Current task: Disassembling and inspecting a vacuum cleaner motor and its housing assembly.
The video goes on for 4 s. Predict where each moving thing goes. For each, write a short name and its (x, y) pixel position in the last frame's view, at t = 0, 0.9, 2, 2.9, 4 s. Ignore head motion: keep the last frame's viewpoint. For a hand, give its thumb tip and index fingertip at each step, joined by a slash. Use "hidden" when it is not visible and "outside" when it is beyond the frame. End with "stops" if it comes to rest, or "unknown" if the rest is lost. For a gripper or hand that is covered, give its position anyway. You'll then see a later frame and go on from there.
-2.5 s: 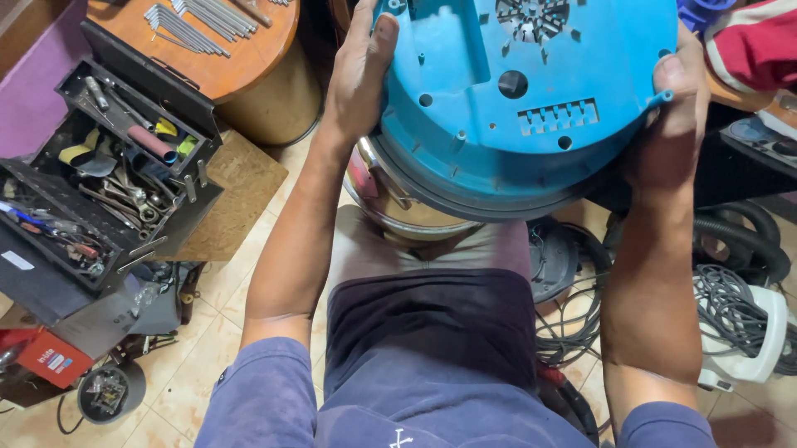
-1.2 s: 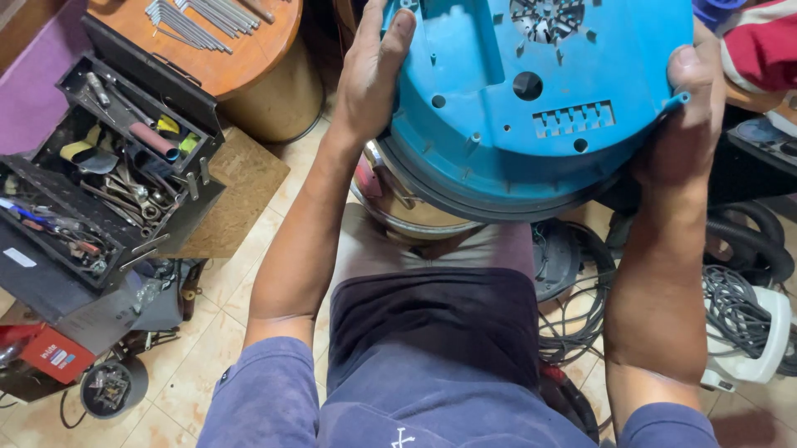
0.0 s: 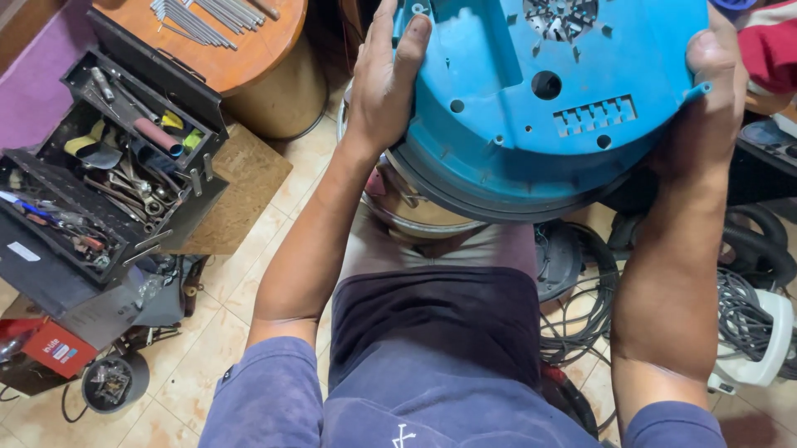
blue plastic motor housing cover: (557, 82) (552, 78) (552, 79) (551, 79) (556, 63)
left hand: (416, 28)/outside (412, 10)/outside (415, 15)/outside (411, 17)/outside (395, 8)/(404, 9)
right hand: (715, 47)/(683, 1) (706, 42)/(663, 8) (713, 44)/(675, 0) (711, 54)/(673, 11) (750, 4)/(706, 31)

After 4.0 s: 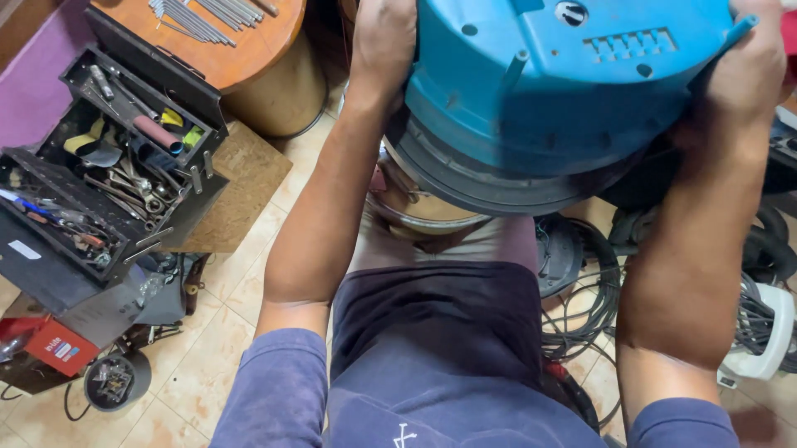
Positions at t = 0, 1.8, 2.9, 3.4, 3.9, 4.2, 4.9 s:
blue plastic motor housing cover: (563, 65) (565, 56) (558, 75) (553, 81) (556, 81) (553, 72) (560, 43)
dark gray round motor base: (517, 193) (517, 193) (517, 193) (517, 193) (517, 193) (534, 193) (545, 181)
left hand: (405, 9)/(414, 10) outside/(420, 3) outside outside (418, 2)/outside outside outside

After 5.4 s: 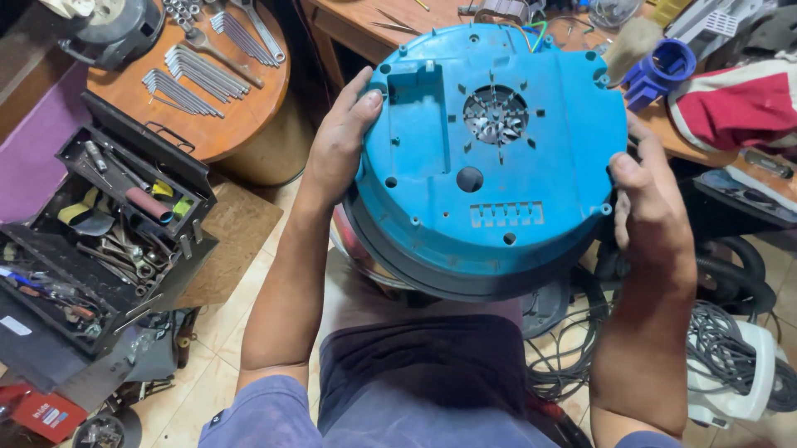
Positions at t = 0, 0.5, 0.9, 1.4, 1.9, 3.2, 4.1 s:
blue plastic motor housing cover: (492, 147) (493, 146) (492, 149) (481, 146) (476, 143) (477, 146) (468, 148)
dark gray round motor base: (473, 285) (473, 282) (472, 290) (456, 282) (455, 276) (481, 274) (469, 280)
left hand: (372, 97)/(372, 68) (389, 103)/(384, 66) (386, 106)/(383, 71) (400, 58)/(417, 33) (326, 82)/(339, 77) (358, 151)/(348, 112) (343, 136)/(349, 106)
right hand: (632, 156)/(615, 105) (611, 81)/(580, 74) (606, 89)/(581, 81) (606, 133)/(596, 123) (624, 132)/(606, 116) (612, 131)/(579, 115) (599, 151)/(569, 119)

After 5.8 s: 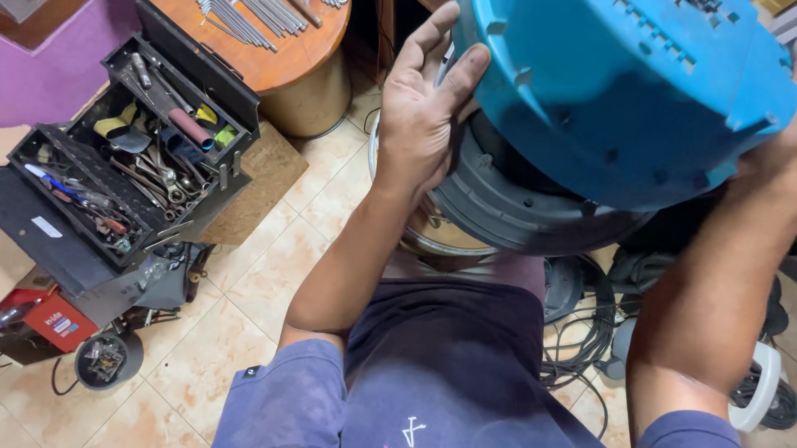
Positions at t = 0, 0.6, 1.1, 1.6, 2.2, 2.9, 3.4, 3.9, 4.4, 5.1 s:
blue plastic motor housing cover: (629, 77) (664, 62) (597, 88) (581, 93) (582, 96) (611, 91) (612, 94) (610, 94) (604, 100) (599, 100)
dark gray round motor base: (536, 214) (536, 214) (536, 214) (536, 214) (536, 214) (536, 214) (538, 228) (540, 230) (543, 231) (549, 231)
left hand: (481, 58)/(463, 6) (482, 8)/outside (456, 101)/(432, 43) (454, 123)/(434, 60) (444, 96)/(436, 47) (468, 133)/(456, 69) (459, 130)/(455, 71) (457, 131)/(455, 73) (458, 137)/(456, 80) (448, 138)/(449, 84)

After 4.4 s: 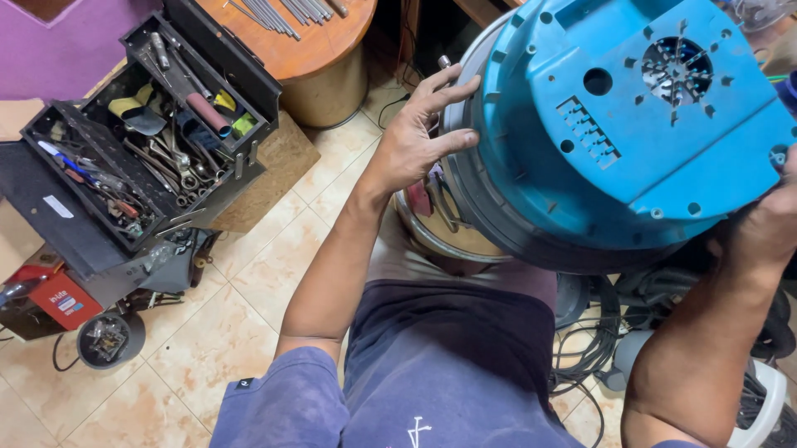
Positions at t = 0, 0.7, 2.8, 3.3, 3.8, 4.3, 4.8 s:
blue plastic motor housing cover: (635, 115) (632, 115) (655, 108) (649, 109) (643, 117) (620, 122) (617, 122)
dark gray round motor base: (560, 251) (564, 253) (587, 250) (582, 253) (578, 259) (552, 264) (541, 263)
left hand: (476, 144)/(479, 83) (466, 144)/(471, 87) (483, 164)/(487, 124) (482, 161)/(483, 125) (500, 153)/(467, 114) (492, 167)/(453, 123) (483, 161)/(448, 120)

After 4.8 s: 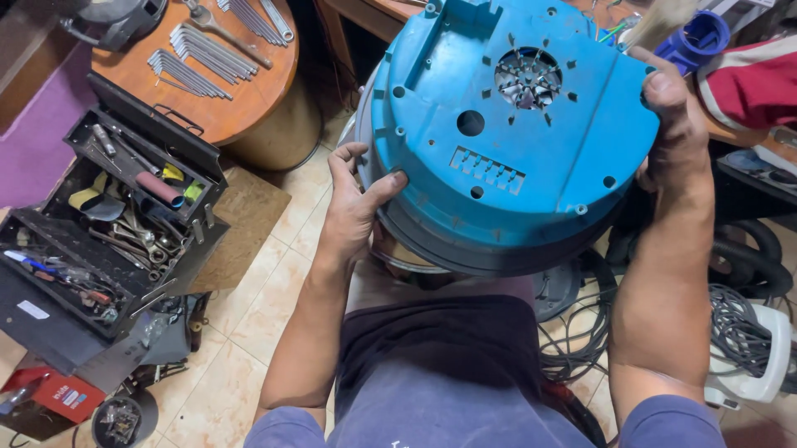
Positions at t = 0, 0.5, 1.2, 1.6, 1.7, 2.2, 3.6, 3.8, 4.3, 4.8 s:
blue plastic motor housing cover: (513, 115) (512, 117) (505, 125) (500, 124) (496, 126) (499, 122) (502, 121) (501, 121) (506, 127) (505, 117)
dark gray round motor base: (486, 258) (481, 260) (466, 255) (472, 257) (470, 257) (473, 255) (481, 255) stops
left hand: (398, 176)/(366, 144) (376, 130)/(364, 91) (374, 61)/(379, 66) (366, 67)/(374, 48) (365, 66)/(374, 49) (367, 72)/(374, 50) (388, 142)/(371, 61) (374, 111)/(373, 64) (372, 119)/(376, 73) (370, 108)/(367, 61)
right hand: (663, 85)/(634, 51) (655, 133)/(640, 108) (623, 198)/(651, 173) (526, 207)/(562, 113) (520, 210)/(554, 113) (524, 224)/(599, 100) (530, 244)/(641, 158) (517, 242)/(618, 160) (541, 244)/(623, 163) (542, 237)/(641, 148)

